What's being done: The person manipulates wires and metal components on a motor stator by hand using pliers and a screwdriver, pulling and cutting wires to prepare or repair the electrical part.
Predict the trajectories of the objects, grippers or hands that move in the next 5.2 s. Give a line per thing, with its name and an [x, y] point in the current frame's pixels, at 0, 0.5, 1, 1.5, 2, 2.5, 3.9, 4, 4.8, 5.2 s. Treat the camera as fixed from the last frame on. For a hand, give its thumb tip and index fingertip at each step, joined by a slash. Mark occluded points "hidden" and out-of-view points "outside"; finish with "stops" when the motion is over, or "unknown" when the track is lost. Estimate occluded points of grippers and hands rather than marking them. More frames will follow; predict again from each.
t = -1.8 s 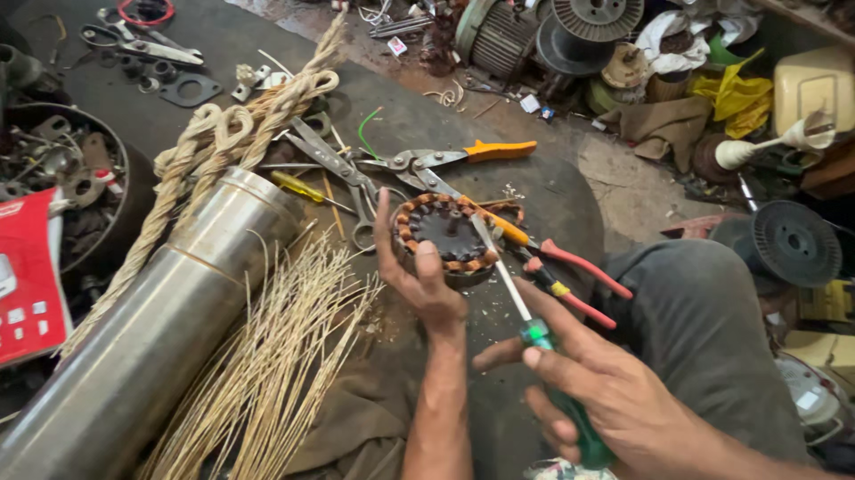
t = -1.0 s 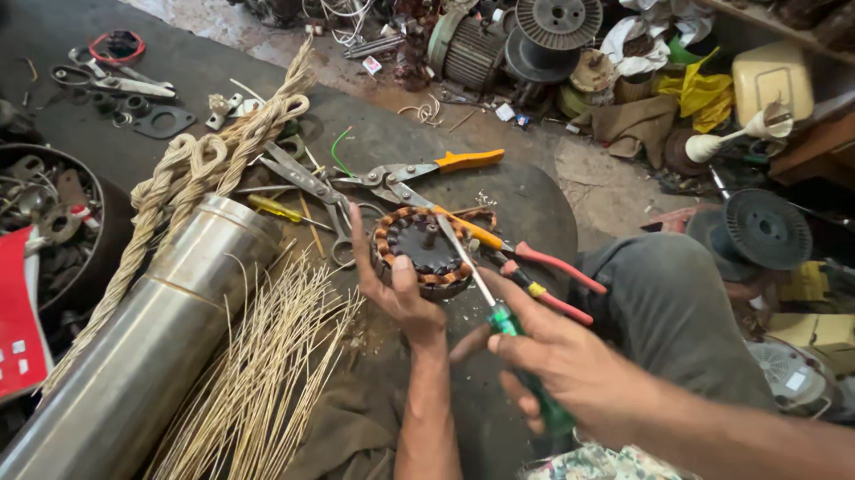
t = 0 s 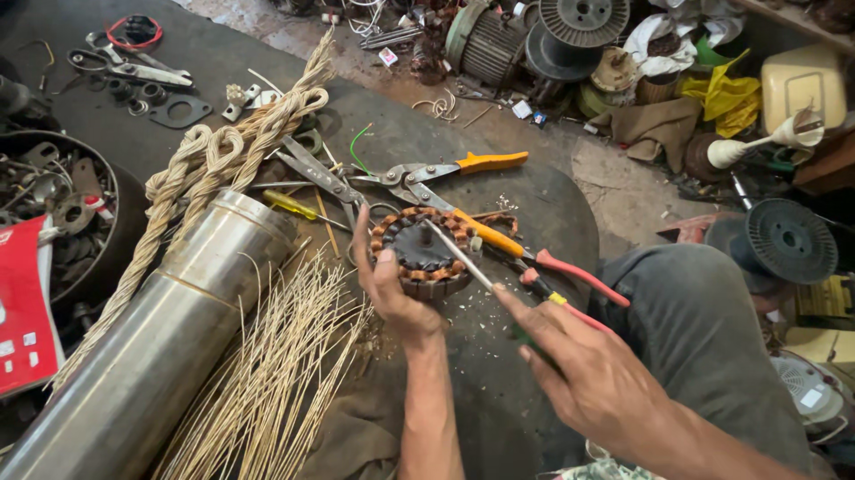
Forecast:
copper-wound motor stator: [421, 251] [426, 247] [425, 247] [426, 248] [382, 252] [395, 249] [423, 258] [426, 256] [430, 256] [422, 257]
green-handled screwdriver: [512, 309] [532, 316] [522, 299] [489, 256] [496, 322] [443, 329] stops
red-handled pliers: [540, 269] [540, 269] [540, 269] [540, 269] [540, 269] [524, 271] [561, 320] [562, 320] [571, 319] [548, 387]
left hand: [383, 257]/[367, 205] [389, 253]/[370, 202] [392, 252]/[369, 202] [388, 254]/[366, 202] [322, 265]/[348, 214] [337, 259]/[348, 211] [387, 268]/[368, 199] [387, 270]/[376, 207] [399, 271]/[371, 200] [384, 272]/[366, 202]
right hand: [525, 357]/[495, 279] [564, 385]/[534, 304] [559, 359]/[516, 285] [567, 290]/[514, 249] [524, 348]/[499, 294] [547, 319]/[540, 249] [617, 386]/[580, 333] [623, 386]/[575, 312] [625, 395]/[596, 327] [640, 432]/[564, 425]

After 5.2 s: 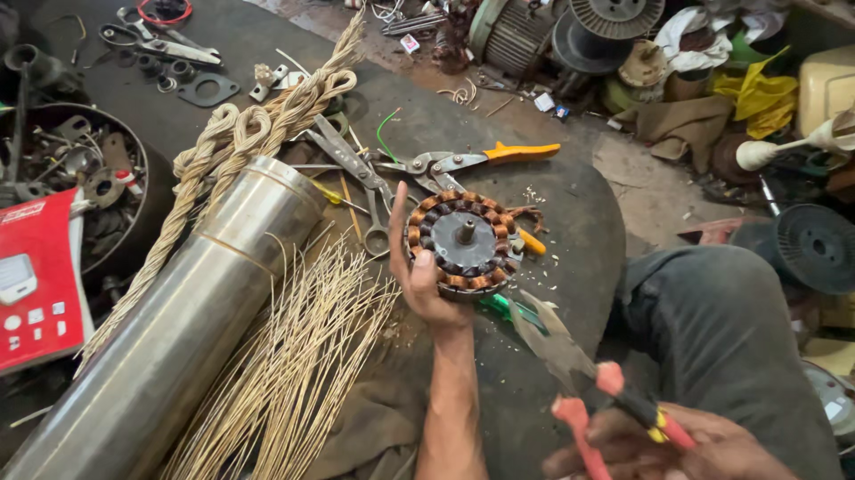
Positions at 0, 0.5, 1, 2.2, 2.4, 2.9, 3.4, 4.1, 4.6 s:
copper-wound motor stator: [462, 243] [460, 244] [463, 244] [477, 243] [476, 242] [451, 234] [429, 212] [435, 209] [438, 211]
green-handled screwdriver: [500, 305] [500, 305] [500, 305] [500, 305] [500, 305] [500, 305] [500, 305] [615, 307] [620, 288]
red-handled pliers: [581, 380] [546, 365] [544, 359] [578, 351] [576, 351] [572, 365] [531, 281] stops
left hand: [425, 255]/[407, 185] [417, 258]/[401, 183] [422, 256]/[411, 187] [437, 253]/[429, 177] [435, 252]/[430, 178] [403, 241]/[402, 182] [379, 237]/[391, 192] [391, 230]/[389, 187] [399, 231]/[392, 191]
right hand: [676, 430]/[593, 419] [655, 472]/[553, 411] [636, 470]/[552, 376] [669, 427]/[590, 364] [687, 461]/[578, 371] [663, 422]/[601, 403] [565, 331]/[545, 273] [684, 340]/[665, 292] [703, 321]/[679, 272]

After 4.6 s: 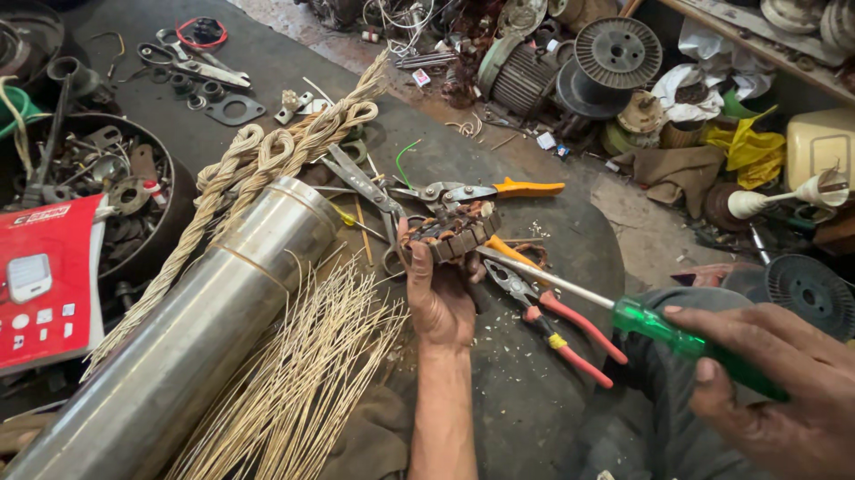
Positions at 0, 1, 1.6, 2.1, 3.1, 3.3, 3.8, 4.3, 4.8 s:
copper-wound motor stator: [450, 233] [456, 234] [459, 233] [462, 238] [474, 249] [491, 254] [524, 249] [472, 294] [481, 308]
green-handled screwdriver: [631, 316] [554, 161] [586, 235] [562, 328] [555, 272] stops
red-handled pliers: [538, 305] [538, 305] [538, 305] [538, 305] [538, 305] [538, 305] [538, 305] [547, 310] [562, 353]
left hand: [413, 250]/[406, 211] [436, 238]/[406, 208] [437, 238]/[409, 208] [445, 241]/[409, 211] [413, 254]/[461, 203] [438, 242]/[478, 209] [500, 272]/[469, 201] [478, 271]/[447, 212] [473, 284]/[465, 224]
right hand: [702, 354]/[680, 306] [553, 131]/[562, 126] [611, 252]/[601, 231] [581, 373]/[584, 326] [567, 290]/[565, 248] [542, 305]/[548, 237] [576, 267]/[571, 238] [540, 368]/[535, 309] [588, 413]/[581, 361]

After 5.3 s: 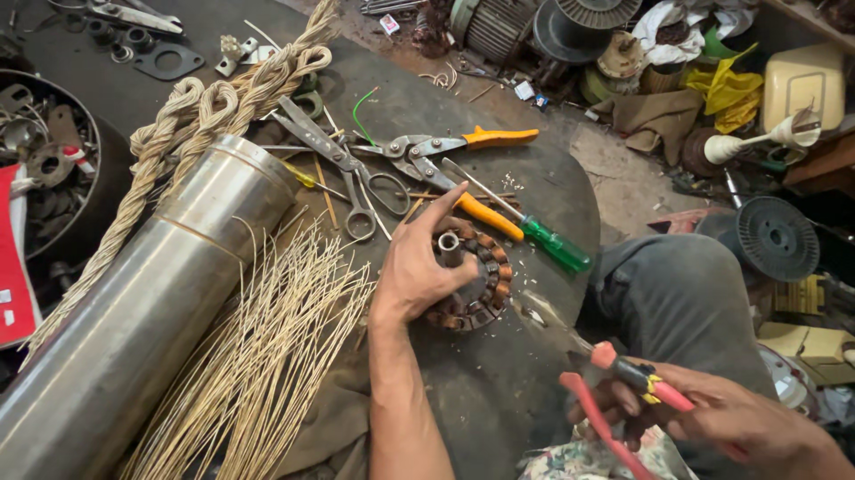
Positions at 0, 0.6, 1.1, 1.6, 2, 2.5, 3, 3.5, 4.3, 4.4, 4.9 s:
copper-wound motor stator: [466, 279] [471, 286] [474, 285] [475, 285] [479, 283] [479, 285] [482, 285] stops
red-handled pliers: [583, 361] [578, 346] [565, 357] [580, 354] [580, 352] [576, 351] [569, 388] [578, 375] [562, 390] [569, 384] [590, 365]
left hand: [472, 262]/[463, 179] [480, 273]/[478, 190] [484, 271]/[477, 185] [483, 268]/[478, 188] [494, 270]/[482, 186] [495, 276]/[480, 183] [489, 269]/[481, 186] [494, 271]/[480, 185] stops
right hand: [672, 406]/[615, 368] [638, 398]/[600, 356] [622, 396]/[622, 415] [627, 418]/[591, 366] [629, 420]/[588, 362] [622, 403]/[587, 351] [641, 445]/[597, 414] [621, 441]/[580, 391] [625, 452]/[589, 446] [623, 454]/[585, 436] [642, 437]/[603, 366]

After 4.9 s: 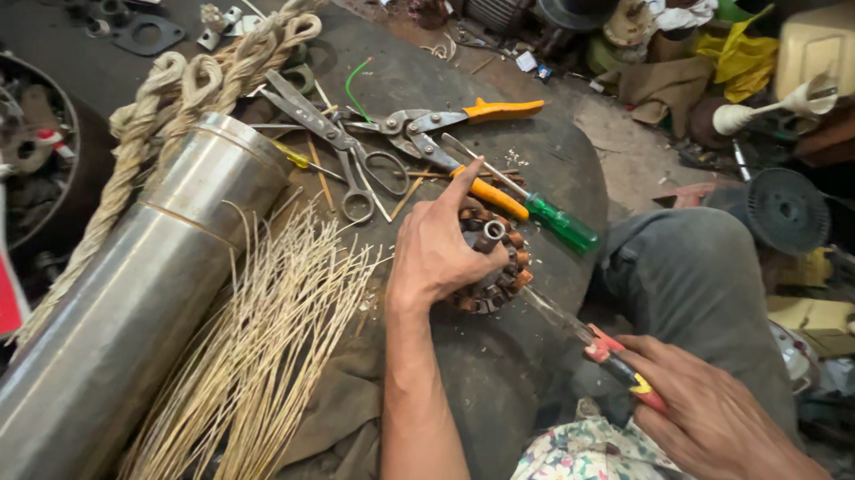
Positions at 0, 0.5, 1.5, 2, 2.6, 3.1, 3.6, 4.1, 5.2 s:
red-handled pliers: [594, 343] [595, 340] [603, 343] [590, 337] [589, 346] [614, 332] [552, 231] [591, 327] [578, 338]
left hand: [499, 247]/[476, 156] [506, 247]/[484, 150] [499, 250]/[499, 158] [501, 254]/[501, 165] [524, 275]/[510, 174] [509, 249]/[499, 165] [501, 261]/[490, 164] [516, 270]/[476, 155] [524, 276]/[472, 155]
right hand: [645, 412]/[606, 343] [634, 397]/[619, 337] [654, 398]/[647, 409] [676, 403]/[608, 387] [632, 410]/[590, 354] [629, 378]/[604, 334] [592, 291]/[552, 227] [637, 387]/[598, 330] [616, 394]/[596, 315]

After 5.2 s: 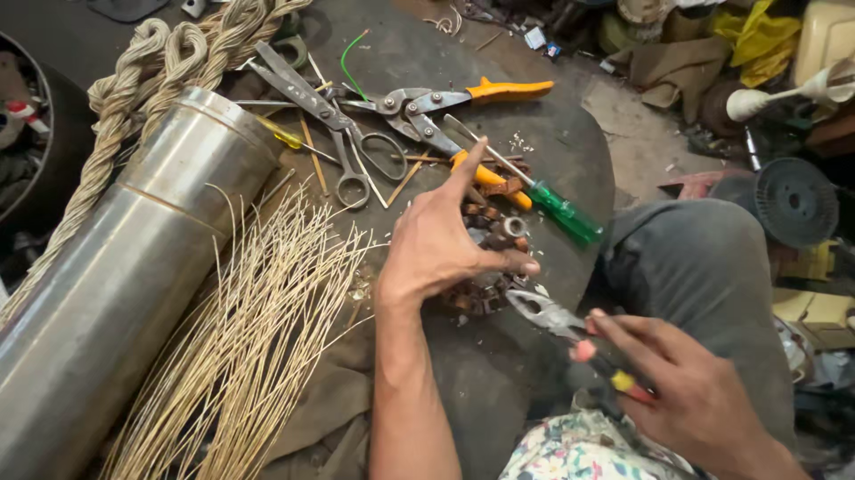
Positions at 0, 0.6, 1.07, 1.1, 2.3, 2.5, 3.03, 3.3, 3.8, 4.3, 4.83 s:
copper-wound motor stator: [484, 264] [487, 265] [486, 267] [488, 264] [460, 264] [455, 264] [448, 264] stops
green-handled screwdriver: [540, 195] [540, 195] [540, 195] [540, 195] [540, 195] [540, 195] [541, 192] [557, 159] [350, 130] [327, 146] [327, 146]
red-handled pliers: [581, 335] [590, 337] [596, 330] [604, 327] [540, 267] [517, 242] [509, 238] stops
bunch of copper wire scraps: [506, 176] [506, 176] [506, 176] [506, 176] [506, 176] [506, 176] [506, 176] [506, 176] [506, 176] [504, 173] [535, 165]
left hand: [529, 270]/[477, 138] [531, 269]/[477, 138] [537, 270]/[479, 131] [537, 269]/[478, 130] [471, 244]/[456, 125] [464, 241]/[456, 135] [464, 220]/[449, 140] [460, 221]/[440, 143] [459, 214]/[436, 190] [463, 212]/[436, 199] [466, 217]/[440, 205]
right hand: [617, 393]/[600, 311] [624, 388]/[619, 313] [617, 391]/[607, 308] [621, 391]/[615, 308] [555, 321]/[556, 269] [527, 302]/[525, 247] [563, 233]/[561, 191] [588, 187]/[576, 151] [418, 113]/[400, 80] [508, 197]/[503, 168] [527, 182]/[533, 168]

